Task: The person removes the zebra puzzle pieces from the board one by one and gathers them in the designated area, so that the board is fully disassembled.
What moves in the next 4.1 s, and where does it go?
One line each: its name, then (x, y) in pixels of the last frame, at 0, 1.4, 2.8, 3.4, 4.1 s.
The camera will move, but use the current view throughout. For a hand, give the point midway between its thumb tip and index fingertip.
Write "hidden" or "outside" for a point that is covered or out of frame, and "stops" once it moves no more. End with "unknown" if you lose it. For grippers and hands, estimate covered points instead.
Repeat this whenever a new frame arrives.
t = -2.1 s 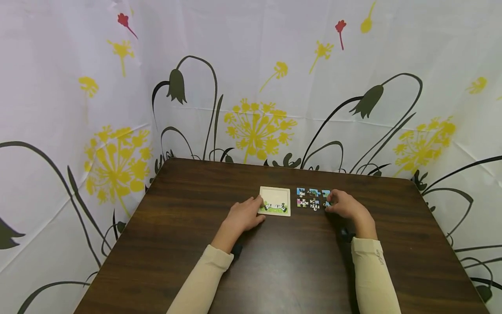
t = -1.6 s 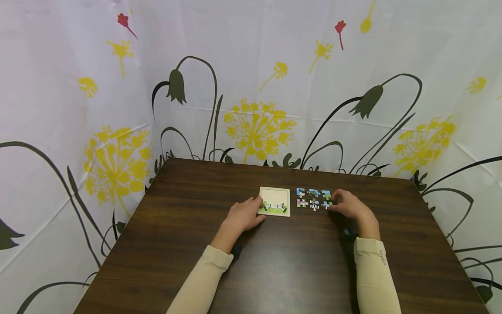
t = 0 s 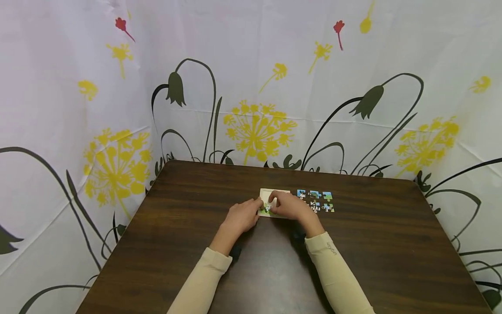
green corner puzzle piece: (265, 209) (265, 207) (303, 213) stops
right hand: (261, 206) (256, 205) (297, 206) (297, 211) (294, 214)

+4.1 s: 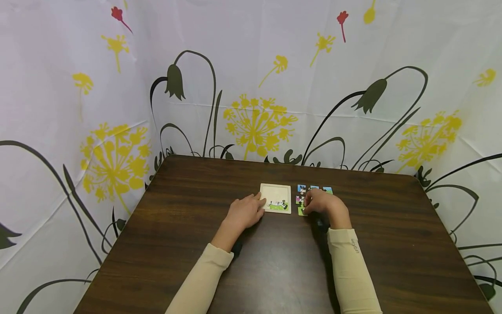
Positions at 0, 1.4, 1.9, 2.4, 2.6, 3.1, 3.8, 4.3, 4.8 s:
puzzle piece with zebra legs and grass: (275, 205) (275, 205) (273, 206) (272, 206) (274, 206) (284, 202) (316, 214) stops
right hand: (295, 210) (268, 205) (267, 205) (267, 203) (268, 201) (279, 198) (310, 210) (309, 208) (289, 202)

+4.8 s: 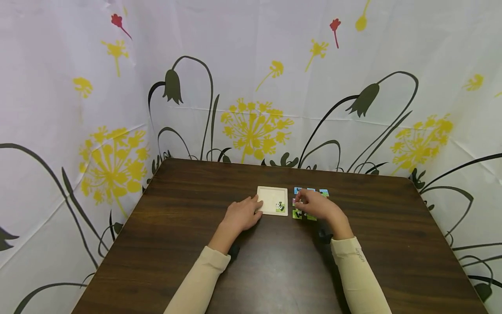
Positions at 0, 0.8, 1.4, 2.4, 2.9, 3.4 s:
green corner puzzle piece with dark markings: (280, 207) (280, 207) (279, 208) (327, 215) (325, 215) hidden
right hand: (286, 204) (271, 207) (271, 203) (317, 208) (316, 210) unknown

